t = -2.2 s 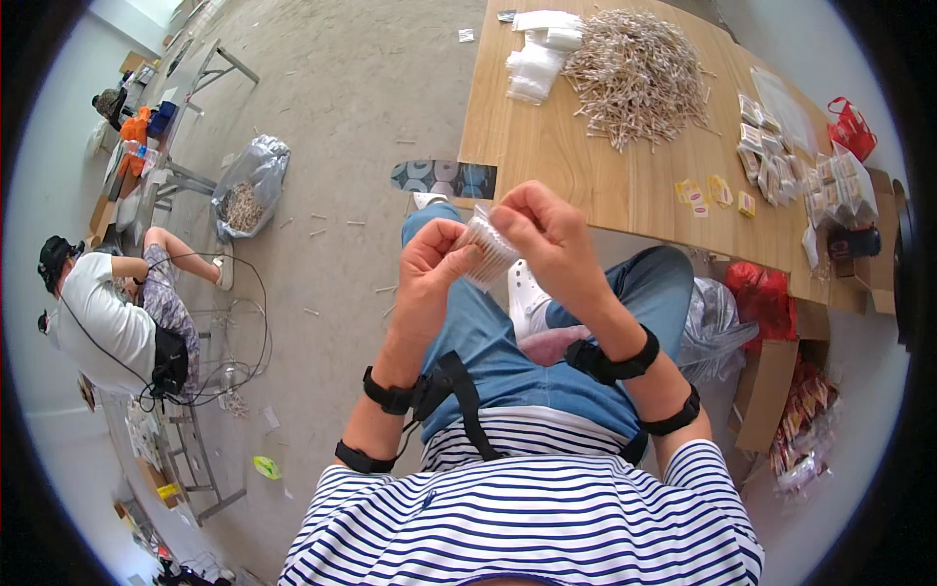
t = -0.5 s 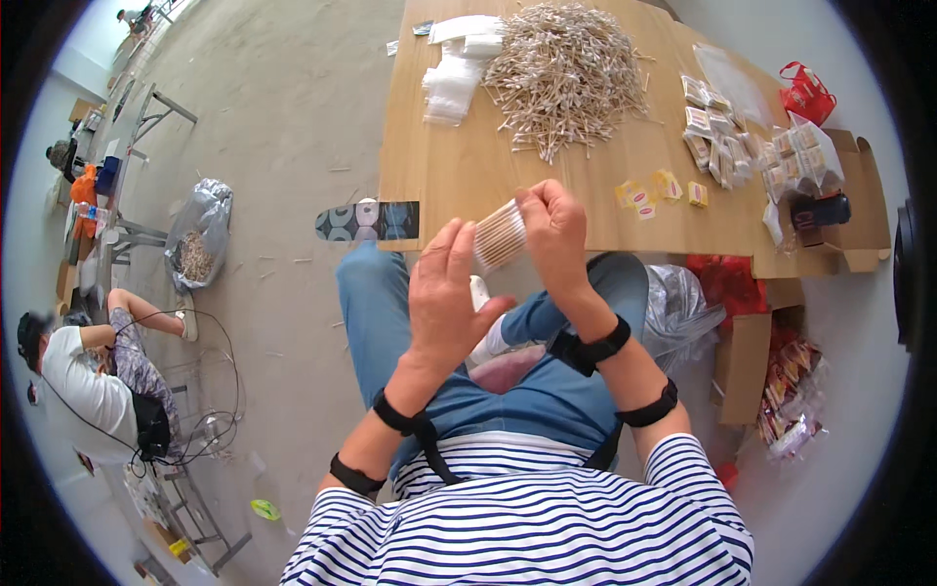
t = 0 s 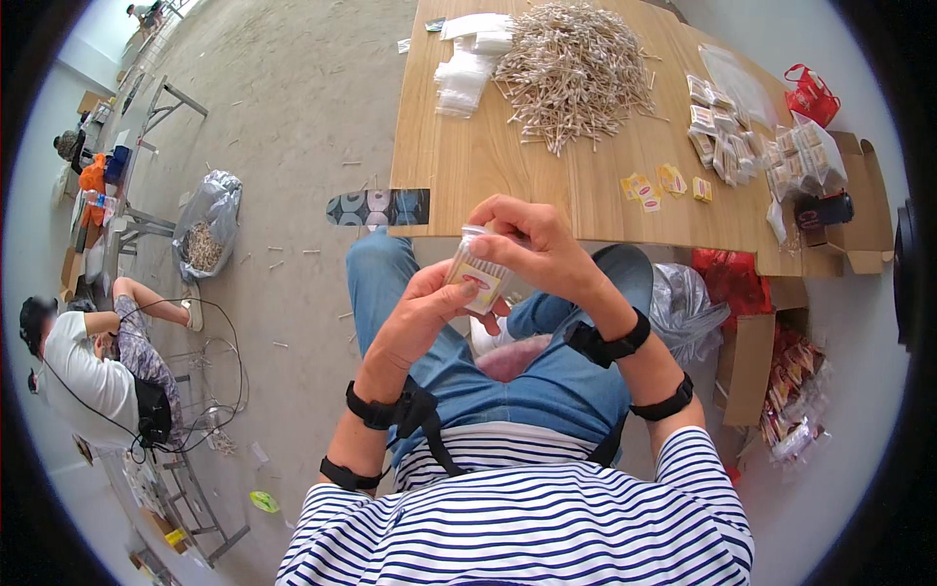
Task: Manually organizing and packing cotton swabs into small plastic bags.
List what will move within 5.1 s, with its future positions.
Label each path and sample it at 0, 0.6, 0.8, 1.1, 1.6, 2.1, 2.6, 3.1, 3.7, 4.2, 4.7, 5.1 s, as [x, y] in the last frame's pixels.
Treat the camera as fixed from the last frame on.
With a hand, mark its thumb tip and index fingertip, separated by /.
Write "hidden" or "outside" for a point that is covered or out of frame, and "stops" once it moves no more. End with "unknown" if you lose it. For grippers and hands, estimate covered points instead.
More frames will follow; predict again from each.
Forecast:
small plastic bag filled with cotton swabs: [477, 274] [526, 216] [556, 180] [550, 183] [491, 265] [474, 268] [595, 207] [698, 148] [681, 148] [687, 133] [693, 139] [693, 139]
left hand: [469, 278]/[497, 274] [458, 273]/[467, 262] [458, 289]/[464, 280] [461, 286]/[466, 282] [487, 277]/[485, 244] [481, 286]/[480, 262] [465, 291]/[463, 276] [470, 289]/[469, 283] [474, 292]/[473, 286] [468, 293]/[467, 287] [473, 293]/[470, 287] [445, 287]/[444, 281]
right hand: [481, 239]/[482, 233] [533, 196]/[538, 197] [559, 166]/[566, 169] [555, 173]/[557, 169] [497, 230]/[497, 224] [500, 264]/[504, 246] [606, 207]/[606, 209] [695, 154]/[696, 154] [670, 163]/[676, 158] [678, 143]/[680, 138] [467, 149]/[469, 116] [448, 179]/[456, 138]

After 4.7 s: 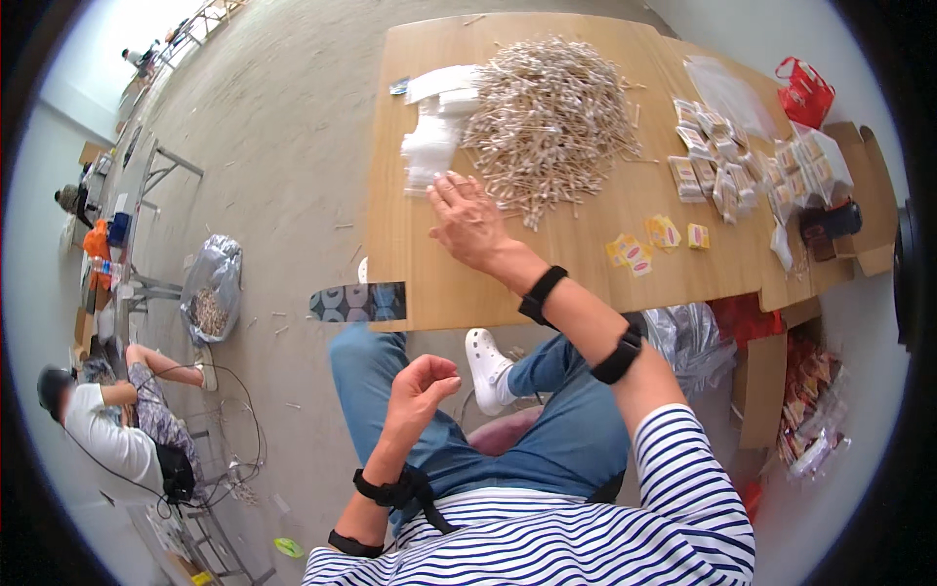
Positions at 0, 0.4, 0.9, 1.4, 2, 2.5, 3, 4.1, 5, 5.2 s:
empty clear plastic bag: [426, 176] [430, 184] [435, 197] [435, 238] [450, 272] [368, 339] [290, 319] [303, 302] [333, 301] [343, 298]
left hand: [456, 380]/[454, 372] [429, 375]/[428, 367] [417, 369]/[418, 362] [404, 357]/[408, 351] [405, 321]/[418, 325] [403, 360]/[402, 353] [297, 306]/[299, 315] [311, 287]/[312, 297] [354, 286]/[337, 283] [367, 286]/[349, 285]
right hand: [440, 226]/[438, 190] [425, 258]/[430, 212] [426, 275]/[434, 220] [439, 322]/[435, 264] [458, 259]/[460, 237] [395, 330]/[398, 321] [459, 271]/[473, 270] [462, 270]/[476, 269] [459, 271]/[471, 269] [455, 272]/[467, 268]

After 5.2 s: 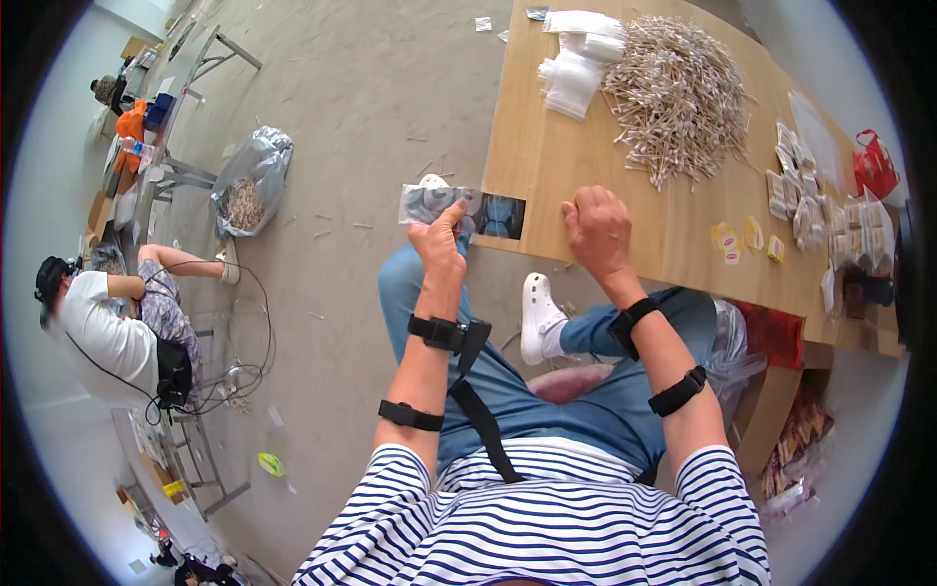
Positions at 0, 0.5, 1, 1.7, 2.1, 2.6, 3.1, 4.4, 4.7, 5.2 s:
left hand: [464, 198]/[442, 194] [448, 209]/[434, 208] [523, 267]/[502, 226] [578, 277]/[577, 215] [572, 263]/[577, 227] [571, 235]/[573, 235] [570, 235]/[572, 233] [585, 284]/[587, 214] unknown
right hand: [566, 208]/[580, 208] [575, 202]/[588, 195] [608, 196]/[613, 189] [637, 201]/[641, 193] [613, 201]/[615, 202] [617, 202]/[617, 202] [598, 213]/[599, 210] [626, 193]/[626, 193] stops

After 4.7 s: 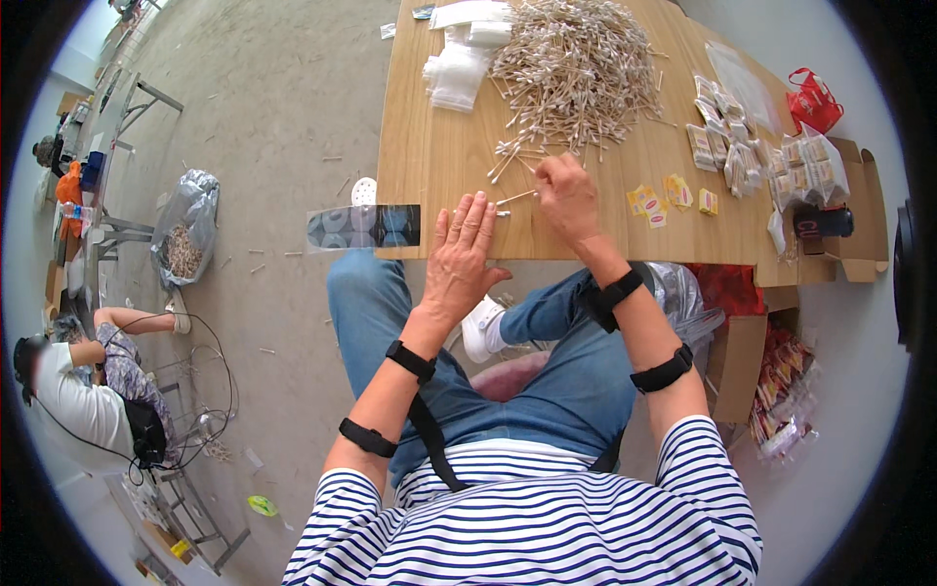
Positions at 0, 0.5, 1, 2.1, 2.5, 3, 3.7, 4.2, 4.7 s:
right hand: [541, 182]/[540, 182] [533, 182]/[534, 183] [512, 197]/[506, 188] [529, 187]/[530, 186] [508, 190]/[508, 187] [493, 171]/[494, 163] [517, 186]/[514, 186] [519, 180]/[517, 180] [525, 158]/[526, 153]

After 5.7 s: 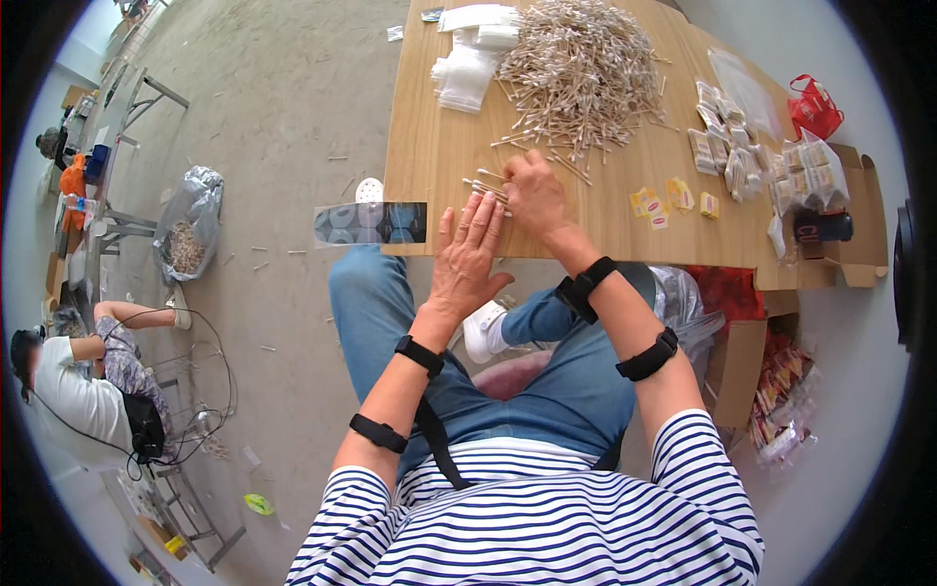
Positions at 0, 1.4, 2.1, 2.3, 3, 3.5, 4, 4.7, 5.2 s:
small bunch of cotton swabs: [489, 198] [486, 198] [482, 199] [482, 198] [482, 199] [481, 200] [480, 199] [479, 201] [471, 206]
right hand: [511, 180]/[508, 179] [494, 268]/[500, 185] [490, 262]/[499, 183] [488, 257]/[499, 182] [490, 252]/[499, 183] unknown

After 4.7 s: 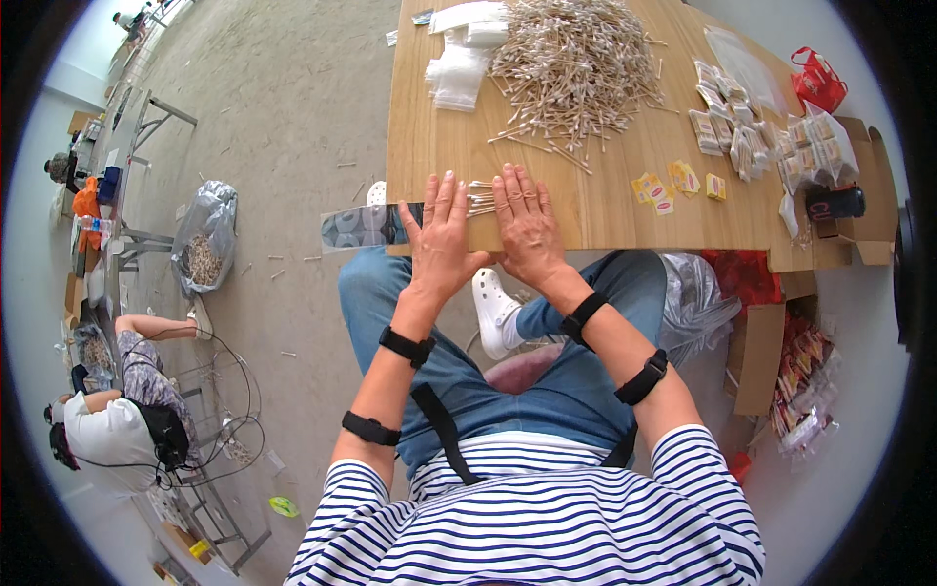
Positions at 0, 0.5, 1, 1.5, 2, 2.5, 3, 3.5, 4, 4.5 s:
small bunch of cotton swabs: [482, 198] [474, 203] [497, 211] [494, 213] [496, 207] [498, 204] [498, 207] [495, 205] [482, 212] [483, 212]
left hand: [490, 258]/[463, 187] [492, 270]/[457, 193] [508, 275]/[490, 191] [509, 275]/[491, 191] [508, 273]/[491, 191] [505, 271]/[493, 190] [509, 271]/[494, 191] [502, 271]/[491, 191] [487, 265]/[477, 199] [486, 268]/[476, 198]
right hand: [500, 246]/[499, 179] [492, 250]/[492, 186] [529, 168]/[527, 155] [500, 172]/[502, 167] [563, 172]/[564, 165] [512, 165]/[508, 163] [496, 167]/[496, 165] [502, 190]/[505, 182] [496, 267]/[488, 192] [487, 188]/[484, 183]

